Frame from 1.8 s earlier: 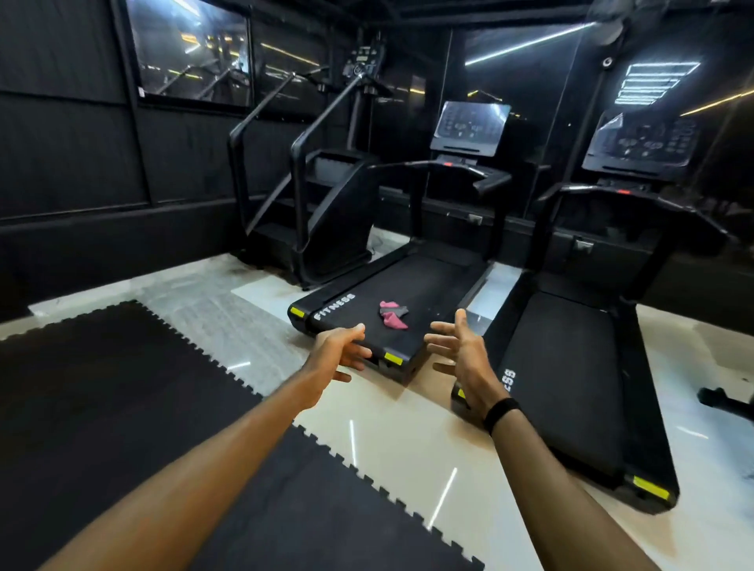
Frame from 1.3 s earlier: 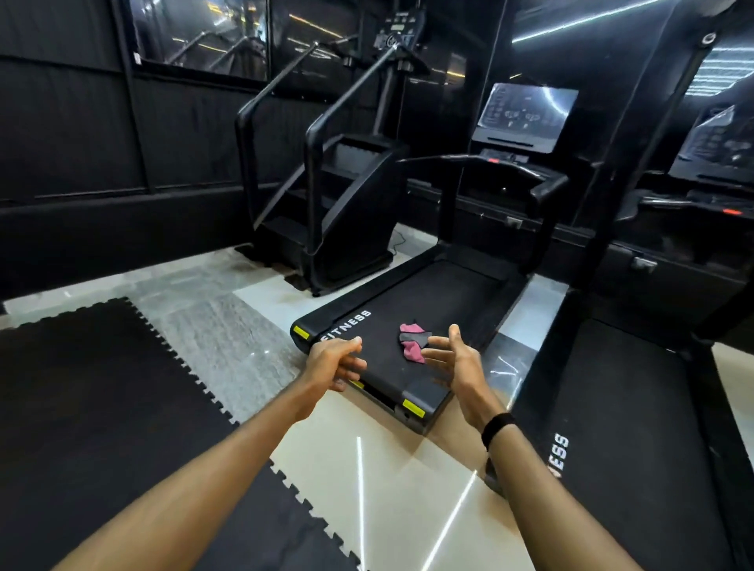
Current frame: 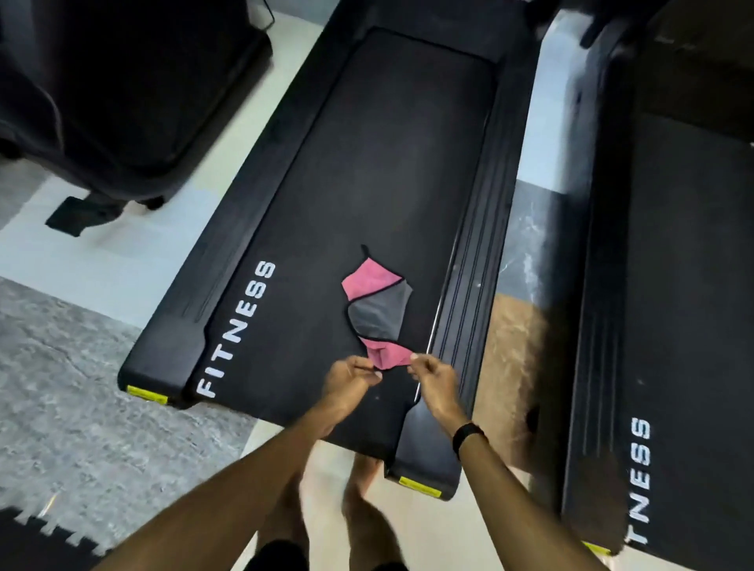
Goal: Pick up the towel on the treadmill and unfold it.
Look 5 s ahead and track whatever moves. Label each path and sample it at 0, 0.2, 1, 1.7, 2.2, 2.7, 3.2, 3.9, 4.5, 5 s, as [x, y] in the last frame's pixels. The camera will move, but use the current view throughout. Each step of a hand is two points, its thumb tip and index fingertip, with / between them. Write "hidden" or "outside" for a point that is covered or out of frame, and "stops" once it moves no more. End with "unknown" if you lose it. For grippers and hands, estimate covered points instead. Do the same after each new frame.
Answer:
pink and gray towel: [378, 313] [378, 309] [390, 321] [439, 111] [470, 79] [481, 133] [544, 113] [624, 287] outside outside
left hand: [377, 381]/[373, 372] [383, 361]/[382, 349] [378, 304]/[378, 298] outside outside outside outside [744, 129]/outside unknown
right hand: [410, 364]/[404, 370] [396, 356]/[393, 354] [400, 316]/[402, 308] outside outside outside outside outside unknown

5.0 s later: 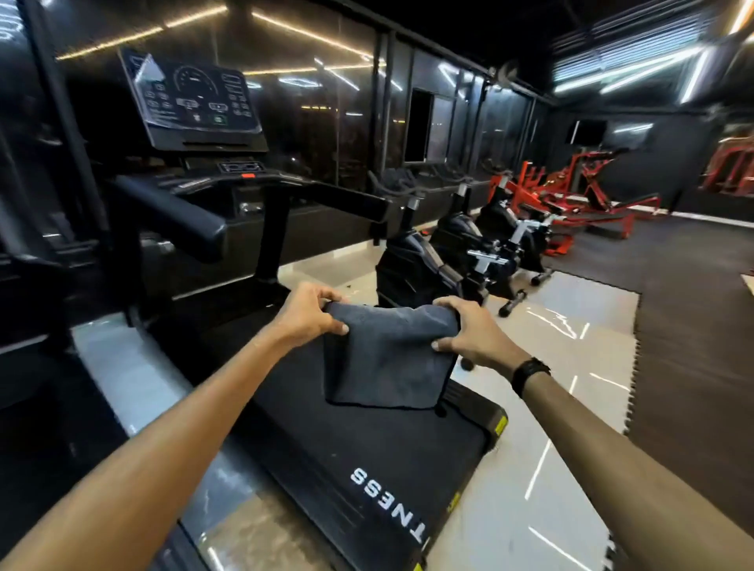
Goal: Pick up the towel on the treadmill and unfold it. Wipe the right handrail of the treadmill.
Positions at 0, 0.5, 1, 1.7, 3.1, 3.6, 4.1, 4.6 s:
pink and gray towel: [389, 356] [481, 296] [461, 240] [410, 216] [377, 187] [371, 189] [374, 198] [375, 209]
left hand: [345, 336]/[347, 315] [448, 260]/[442, 258] [430, 231]/[428, 224] [387, 200]/[390, 197] [357, 189]/[361, 184] [354, 192]/[357, 186] [362, 189]/[353, 193] [361, 189]/[352, 196]
right hand: [432, 347]/[432, 308] [520, 265]/[529, 272] [485, 221]/[491, 223] [426, 205]/[428, 205] [390, 197]/[394, 199] [369, 190]/[371, 186] [373, 192]/[371, 201] [373, 201]/[372, 212]

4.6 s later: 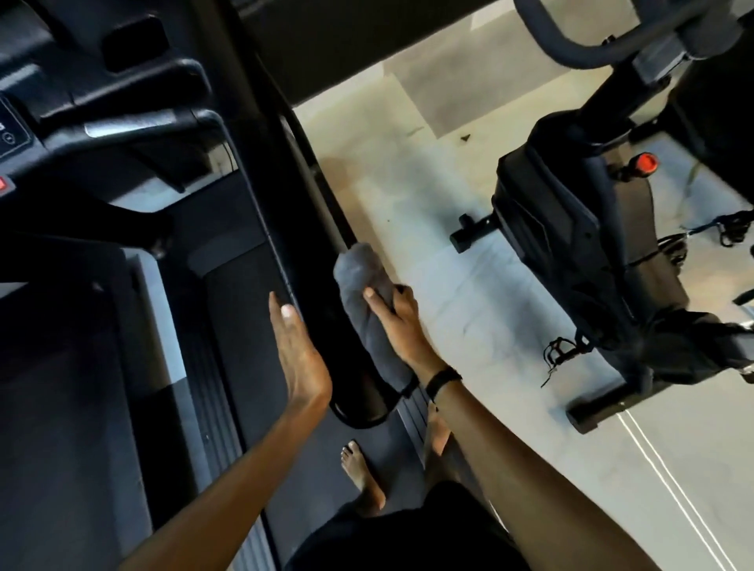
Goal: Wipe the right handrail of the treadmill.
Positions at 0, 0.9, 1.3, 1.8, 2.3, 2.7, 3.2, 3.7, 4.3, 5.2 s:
pink and gray towel: [370, 311] [348, 310] [360, 337] [363, 326] [364, 282] [338, 233] [313, 213] [299, 203] [320, 183] [290, 194]
left hand: [284, 308]/[270, 294] [270, 322]/[254, 312] [265, 305]/[246, 295] [246, 287]/[226, 279] [230, 251]/[221, 244] [229, 226]/[219, 222] [224, 226]/[212, 226] [226, 214]/[218, 214] [210, 180]/[218, 176] [214, 93]/[222, 77]
right hand: [364, 287]/[374, 295] [344, 290]/[360, 279] [337, 322]/[357, 309] [355, 309]/[377, 308] [348, 258]/[368, 271] [333, 212]/[345, 227] [305, 189]/[325, 192] [293, 178]/[314, 178] [316, 163]/[330, 170] [264, 177]/[307, 181]

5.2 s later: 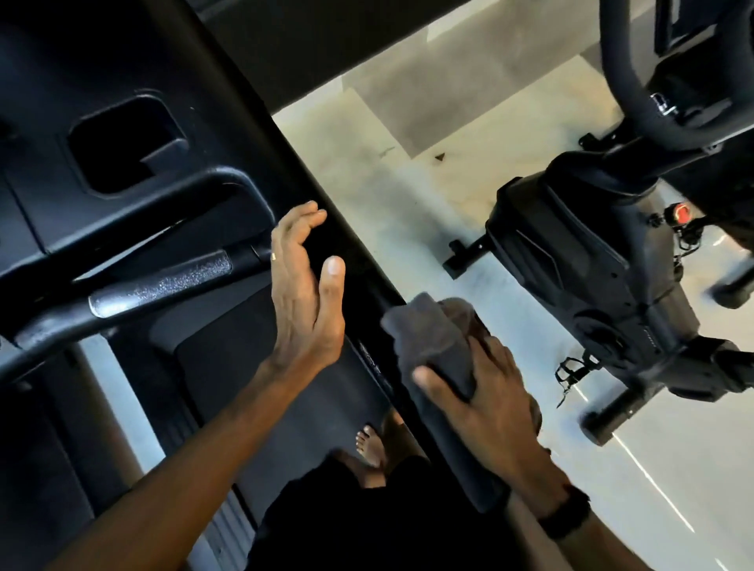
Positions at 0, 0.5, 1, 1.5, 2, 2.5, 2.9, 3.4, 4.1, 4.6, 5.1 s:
pink and gray towel: [445, 377] [459, 358] [428, 317] [381, 259] [357, 229] [347, 230] [408, 304] [397, 275] [336, 234] [413, 334] [536, 517]
left hand: [328, 254]/[320, 218] [335, 215]/[342, 193] [305, 174]/[318, 162] [284, 151]/[306, 148] [275, 142]/[301, 148] [275, 132]/[301, 138] [270, 121]/[297, 128] [256, 118]/[287, 126] [266, 144]/[296, 152] [375, 271]/[386, 268] [549, 570]/[528, 470]
right hand: [419, 369]/[442, 339] [430, 327]/[436, 325] [406, 283]/[409, 296] [353, 247]/[365, 242] [336, 199]/[348, 203] [323, 196]/[339, 198] [383, 268]/[395, 265] [372, 236]/[378, 258] [282, 272]/[307, 205] [352, 361]/[367, 301] [467, 540]/[507, 479]

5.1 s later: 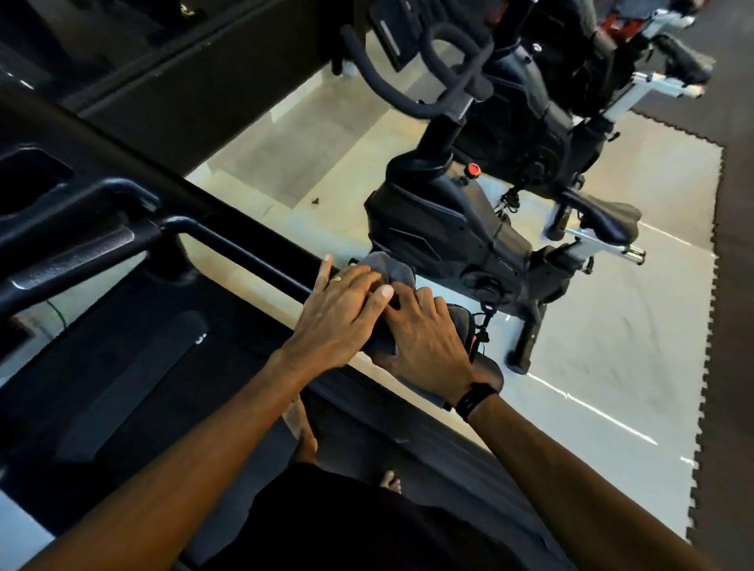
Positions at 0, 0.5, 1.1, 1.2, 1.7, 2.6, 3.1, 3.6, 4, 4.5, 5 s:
pink and gray towel: [403, 308] [451, 344] [480, 371] [480, 379] [487, 387] [471, 383] [450, 377] [433, 367] [439, 379] [475, 379] [478, 375]
left hand: [389, 289]/[384, 278] [432, 300]/[427, 294] [439, 335]/[439, 330] [446, 344]/[448, 338] [459, 357]/[473, 343] [475, 337]/[469, 360] [476, 336]/[452, 365] [476, 338]/[464, 357] [472, 331]/[467, 356] [473, 332]/[472, 366] [461, 282]/[470, 277]
right hand: [370, 347]/[379, 297] [423, 374]/[446, 328] [466, 361]/[509, 381] [465, 368]/[505, 394] [510, 387]/[498, 378] [492, 394]/[501, 402] [469, 396]/[483, 413] [449, 394]/[452, 397] [453, 375]/[476, 400] [486, 378]/[512, 394] [450, 360]/[478, 344]

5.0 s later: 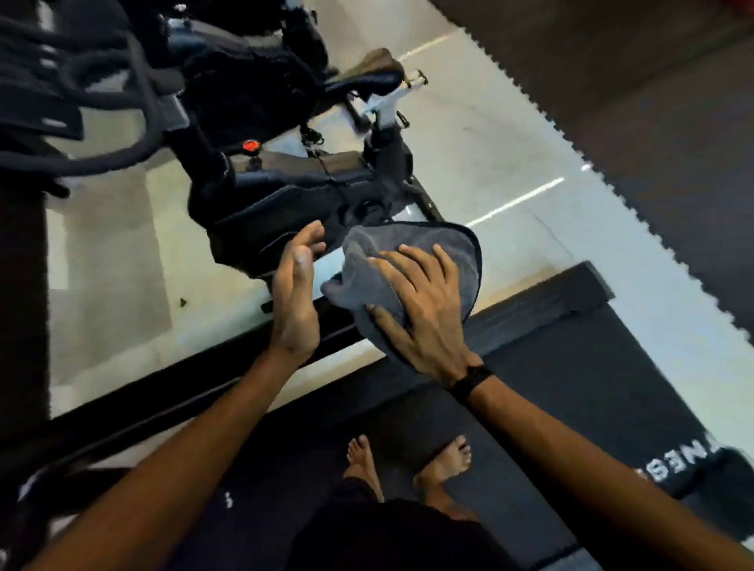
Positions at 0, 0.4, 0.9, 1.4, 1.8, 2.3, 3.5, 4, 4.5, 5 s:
pink and gray towel: [403, 280] [327, 341] [297, 362] [317, 344] [333, 349] [319, 353] [287, 376] [262, 393] [249, 402] [293, 380]
left hand: [293, 242]/[311, 226] [130, 368]/[171, 325] [277, 429]/[246, 433] [310, 340]/[271, 374] [302, 349]/[261, 383] [293, 352]/[265, 395] [270, 391]/[262, 403] [236, 417]/[226, 427] [221, 421]/[208, 434] [253, 386]/[235, 416]
right hand: [373, 297]/[377, 261] [299, 377]/[278, 333] [301, 396]/[244, 376] [309, 325]/[292, 310] [305, 322]/[305, 323] [199, 364]/[185, 383] [189, 362]/[166, 372] [198, 357]/[164, 368] [196, 342]/[155, 343] [184, 303]/[181, 303]

